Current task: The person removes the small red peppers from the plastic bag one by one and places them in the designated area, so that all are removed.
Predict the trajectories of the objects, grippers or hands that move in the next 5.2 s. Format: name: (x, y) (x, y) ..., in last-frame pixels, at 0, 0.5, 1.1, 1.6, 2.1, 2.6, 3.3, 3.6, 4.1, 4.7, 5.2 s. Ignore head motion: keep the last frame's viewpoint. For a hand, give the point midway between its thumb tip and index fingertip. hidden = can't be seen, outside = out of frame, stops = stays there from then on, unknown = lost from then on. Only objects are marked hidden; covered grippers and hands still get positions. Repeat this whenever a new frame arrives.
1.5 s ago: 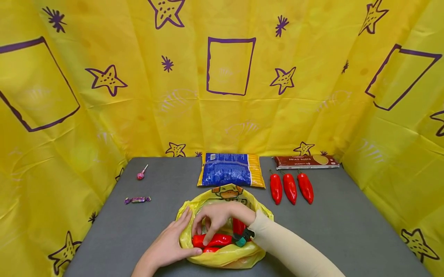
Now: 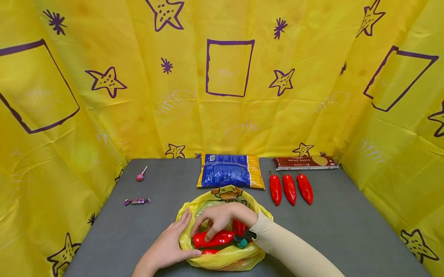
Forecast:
small red pepper: (214, 239) (216, 238) (223, 230) (227, 218) (229, 210) (239, 201) (270, 193) (286, 191) (312, 187) (326, 184) (324, 188)
right hand: (195, 241) (197, 240) (206, 231) (211, 217) (214, 205) (228, 192) (264, 182) (280, 180) (307, 176) (321, 174) (320, 179)

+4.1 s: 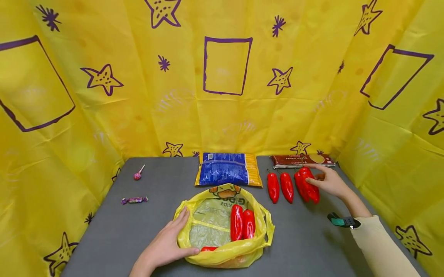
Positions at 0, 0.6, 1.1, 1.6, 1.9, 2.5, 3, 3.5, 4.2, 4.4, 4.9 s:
small red pepper: (309, 185) (323, 182) (321, 186) stops
right hand: (304, 174) (318, 172) (317, 177) (317, 177) (316, 175) (318, 174) (303, 170) (270, 176) (227, 185) (217, 191) (199, 215)

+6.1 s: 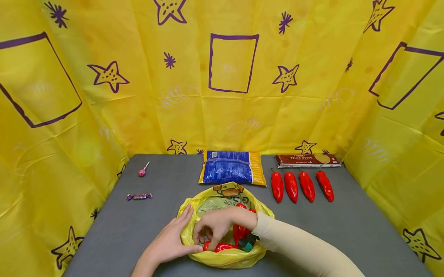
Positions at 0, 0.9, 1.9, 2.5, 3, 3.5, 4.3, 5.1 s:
small red pepper: (221, 248) (223, 245) (224, 240) (227, 231) (229, 214) (240, 205) (280, 205) (295, 223)
right hand: (200, 251) (212, 251) (209, 244) (211, 229) (217, 206) (233, 193) (277, 191) (292, 208)

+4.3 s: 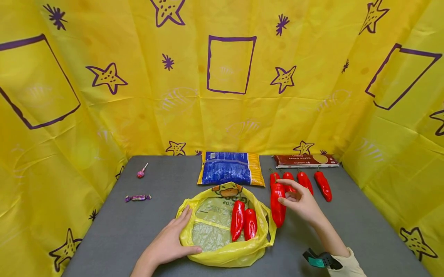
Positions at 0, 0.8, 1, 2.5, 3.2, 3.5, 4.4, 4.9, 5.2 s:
small red pepper: (278, 205) (294, 223) stops
right hand: (275, 191) (291, 208) (289, 209) (292, 203) (269, 191) (256, 184) (231, 200) (232, 209) (227, 211)

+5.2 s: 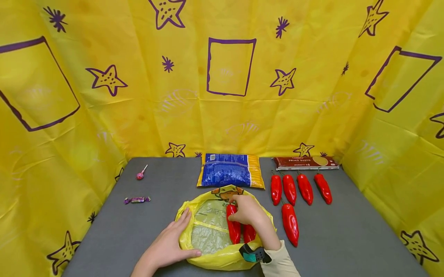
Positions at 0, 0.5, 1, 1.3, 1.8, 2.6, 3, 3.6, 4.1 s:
small red pepper: (233, 223) (230, 223) (228, 220) (228, 219) (228, 215) (225, 208) (230, 206) (258, 211) (296, 215)
right hand: (227, 214) (221, 214) (219, 209) (219, 207) (220, 203) (219, 195) (224, 192) (253, 197) (292, 200)

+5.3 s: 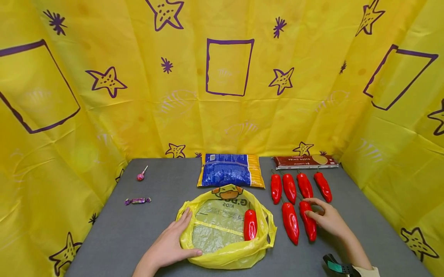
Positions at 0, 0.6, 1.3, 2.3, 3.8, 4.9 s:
right hand: (303, 208) (303, 205) (303, 205) (297, 193) (235, 184) (238, 212)

